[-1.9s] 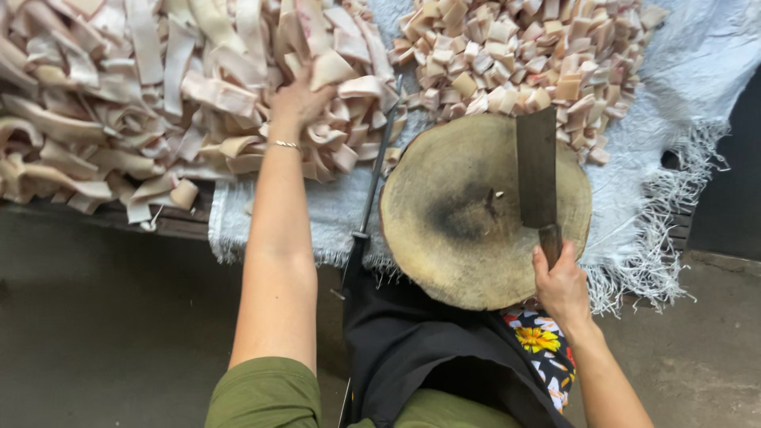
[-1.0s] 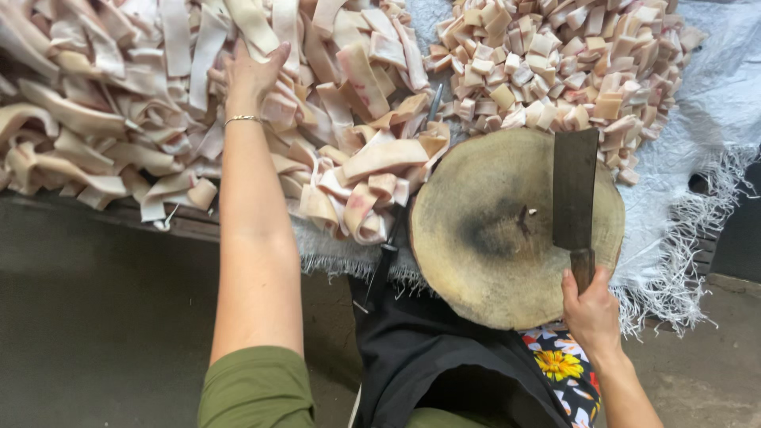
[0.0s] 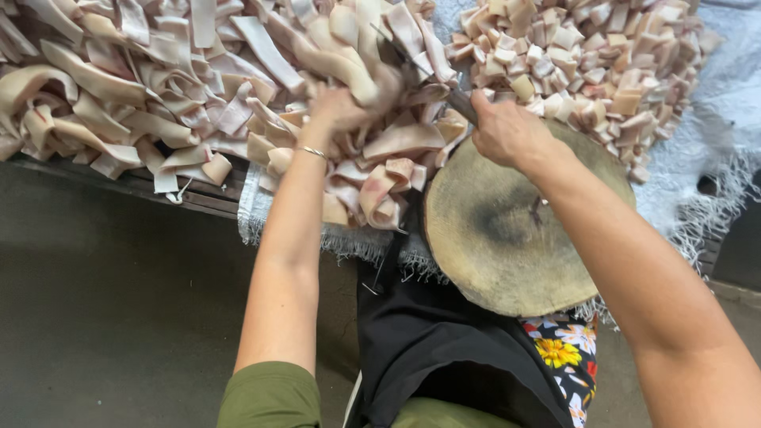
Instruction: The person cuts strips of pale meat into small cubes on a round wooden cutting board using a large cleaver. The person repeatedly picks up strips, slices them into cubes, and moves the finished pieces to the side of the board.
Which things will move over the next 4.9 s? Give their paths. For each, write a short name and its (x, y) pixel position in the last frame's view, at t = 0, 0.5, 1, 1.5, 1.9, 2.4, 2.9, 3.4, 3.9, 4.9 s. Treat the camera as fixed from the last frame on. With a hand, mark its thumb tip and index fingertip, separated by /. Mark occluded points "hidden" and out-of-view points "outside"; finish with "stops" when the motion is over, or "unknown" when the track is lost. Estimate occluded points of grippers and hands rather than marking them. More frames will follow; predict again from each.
large cleaver: (422, 74) (516, 203) (520, 221) (553, 229) (584, 234) (585, 227) (585, 228) (611, 243) (592, 249) (559, 238)
bunch of pale meat strips: (345, 71) (350, 156) (342, 163) (348, 164) (343, 151) (379, 132) (383, 167) stops
left hand: (378, 121)/(353, 104) (353, 183)/(333, 155) (336, 251)/(332, 238) (395, 166)/(365, 127) (311, 158)/(268, 154) (371, 124)/(330, 99) (378, 227)/(357, 203) (437, 219)/(427, 200) (469, 232)/(459, 223) (467, 239)/(456, 229)
right hand: (483, 127)/(485, 110) (549, 261)/(565, 238) (533, 292)/(550, 278) (562, 303)/(581, 288) (572, 302)/(588, 298) (573, 296)/(591, 292) (572, 298)/(591, 291) (592, 317)/(612, 311) (576, 320)/(596, 310) (554, 300)/(574, 290)

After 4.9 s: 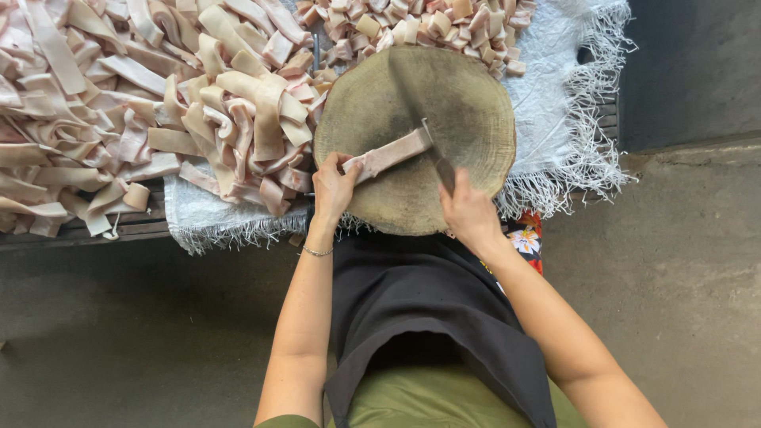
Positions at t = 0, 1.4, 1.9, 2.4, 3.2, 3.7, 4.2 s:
large cleaver: (422, 125) (408, 123) (468, 79) (427, 125) (429, 111) (400, 132) (411, 104)
pale meat strip: (386, 153) (391, 149) (400, 144) (396, 148) (401, 147) (400, 152) hidden
left hand: (358, 164)/(349, 159) (370, 154)/(362, 149) (384, 148)/(377, 143) (379, 148)/(376, 143) (390, 142)/(387, 138) (386, 146)/(381, 136) (316, 149)/(310, 137)
right hand: (441, 183)/(458, 168) (431, 186)/(448, 175) (476, 158)/(489, 153) (453, 182)/(466, 174) (453, 177)/(466, 170) (426, 195)/(443, 184) (442, 186)/(453, 175)

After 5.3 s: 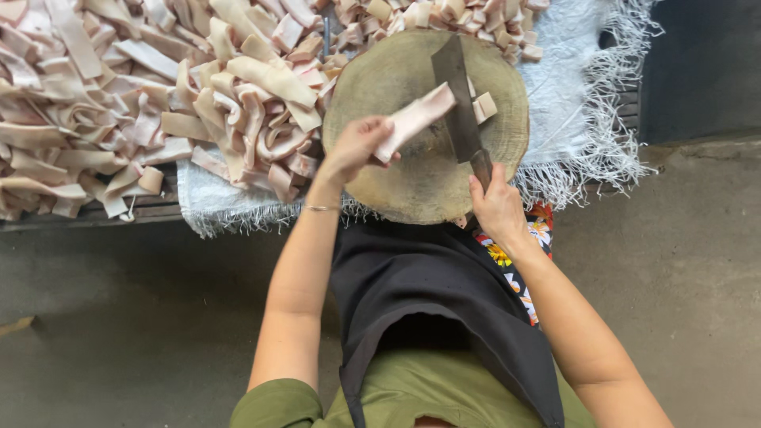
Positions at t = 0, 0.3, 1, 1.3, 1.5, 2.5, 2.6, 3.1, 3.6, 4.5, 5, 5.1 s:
large cleaver: (460, 109) (457, 111) (435, 116) (472, 72) (432, 85) (442, 121) (456, 106) (425, 131) (460, 70) (436, 119) (441, 77) (432, 82)
pale meat strip: (413, 121) (411, 136) (401, 145) (408, 143) (407, 143) (407, 149) (409, 145) stops
left hand: (391, 123)/(400, 126) (384, 151)/(378, 140) (373, 155)/(366, 144) (383, 153)/(375, 143) (383, 154)/(375, 144) (390, 145)/(384, 137) (393, 144)/(387, 136) (398, 141)/(388, 133) (399, 142)/(392, 134) (400, 155)/(407, 133) (408, 168)/(387, 129) (403, 168)/(382, 129)
right hand: (472, 177)/(489, 165) (471, 176)/(486, 162) (458, 182)/(472, 169) (480, 156)/(497, 141) (453, 174)/(472, 159) (469, 179)/(479, 174) (475, 171)/(486, 164) (449, 188)/(465, 173) (475, 163)/(490, 147) (460, 184)/(473, 176) (463, 182)/(480, 162) (452, 187)/(470, 167)

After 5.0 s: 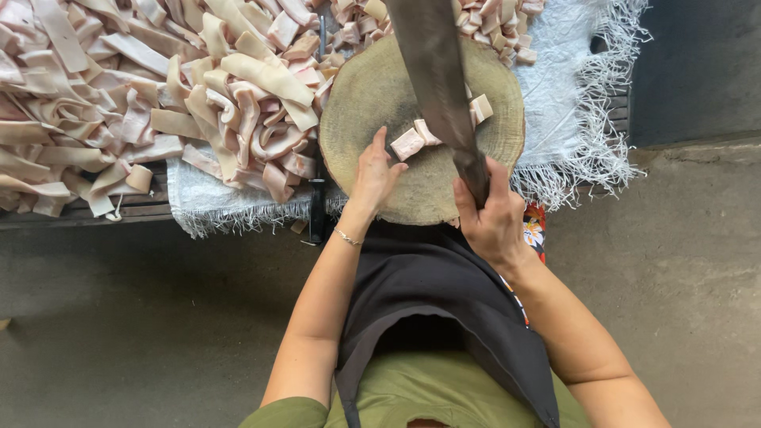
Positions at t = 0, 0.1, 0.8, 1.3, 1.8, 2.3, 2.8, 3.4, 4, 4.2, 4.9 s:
large cleaver: (438, 77) (428, 82) (470, 83) (436, 155) (474, 111) (474, 110) (461, 108) (443, 112) (431, 125) (441, 120) (428, 120)
pale meat strip: (407, 144) (407, 144) (402, 123) hidden hidden hidden hidden hidden hidden hidden hidden
pale meat strip: (268, 77) (268, 77) (268, 77) (268, 79) (235, 72) (322, 56) (404, 144) (394, 148) (402, 150) (394, 153) (400, 147)
left hand: (402, 169)/(381, 129) (397, 168)/(376, 129) (400, 141)/(397, 117) (305, 106)/(264, 94) (254, 79)/(248, 73) (313, 49)/(316, 32) (368, 153)/(358, 145) (360, 160)/(355, 155) (364, 162)/(360, 157) (362, 158)/(359, 155) (373, 153)/(369, 148)
right hand: (458, 184)/(476, 164) (448, 189)/(466, 168) (478, 170)/(486, 167) (470, 206)/(481, 193) (478, 176)/(492, 174) (480, 173)/(494, 173) (474, 173)/(489, 160) (466, 182)/(480, 173) (451, 187)/(467, 174) (464, 183)/(476, 178) (448, 186)/(464, 172)

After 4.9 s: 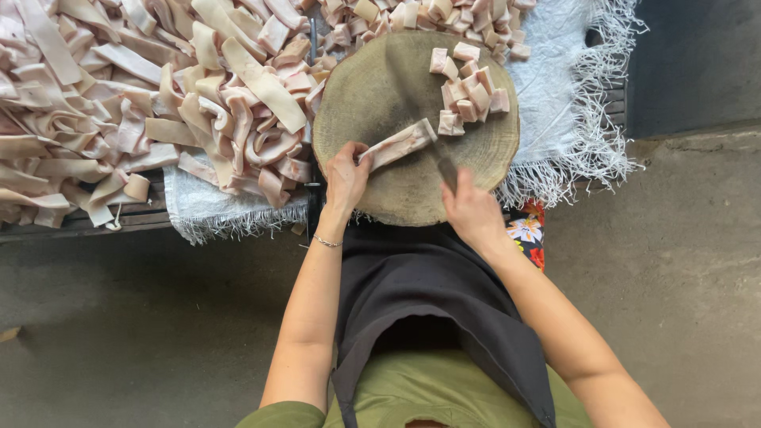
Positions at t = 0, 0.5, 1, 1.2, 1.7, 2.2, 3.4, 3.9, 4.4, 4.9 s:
large cleaver: (422, 117) (462, 68) (424, 111) (440, 99) (410, 128) (469, 69) (436, 90) (425, 152) (458, 113) (460, 111)
pale meat strip: (265, 86) (265, 86) (265, 86) (265, 86) (265, 86) (265, 86) (265, 86) (251, 81) (229, 90) (417, 148)
left hand: (369, 153)/(364, 147) (374, 150)/(370, 144) (372, 150)/(367, 145) (374, 148)/(371, 140) (379, 146)/(374, 140) (387, 143)/(384, 134) (383, 141)/(382, 128) (298, 134)/(290, 109) (181, 83)/(168, 74) (411, 124)/(399, 71)
right hand: (446, 183)/(462, 168) (476, 159)/(491, 148) (452, 174)/(463, 172) (461, 170)/(470, 165) (438, 186)/(455, 176) (467, 167)/(485, 156) (455, 175)/(462, 167) (460, 207)/(470, 196) (477, 177)/(490, 167) (476, 177)/(490, 168)

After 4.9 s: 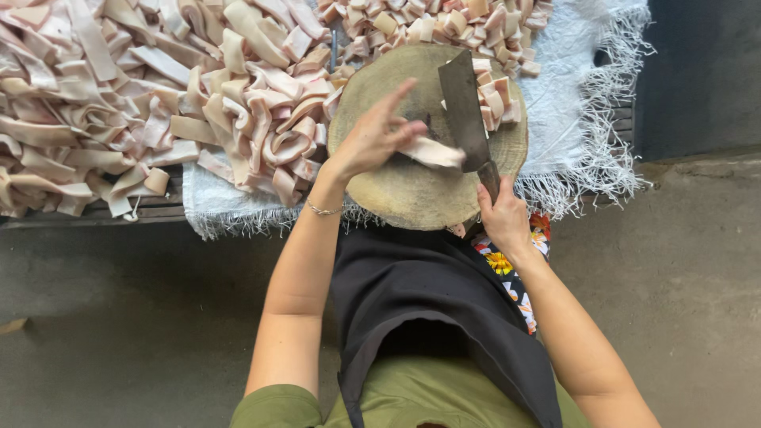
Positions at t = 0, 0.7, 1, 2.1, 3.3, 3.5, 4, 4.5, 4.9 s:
large cleaver: (467, 122) (468, 124) (460, 119) (482, 80) (433, 128) (464, 86) (430, 132) (465, 82) (450, 117)
pale meat strip: (426, 149) (404, 144) (399, 151) (394, 152) (391, 159) (397, 152) (390, 158) (407, 147) (402, 150)
left hand: (420, 129)/(412, 81) (368, 126)/(360, 112) (365, 158)/(362, 153) (358, 169)/(355, 161) (370, 162)/(367, 155) (375, 160)/(372, 152) (373, 159)/(369, 152) (392, 153)/(384, 143) (389, 153)/(385, 145)
right hand: (480, 186)/(494, 178) (478, 186)/(492, 179) (475, 182)/(488, 175) (479, 169)/(495, 158) (459, 184)/(473, 179) (476, 168)/(489, 160) (454, 193)/(468, 185) (463, 172)/(481, 160) (470, 181)/(483, 173)

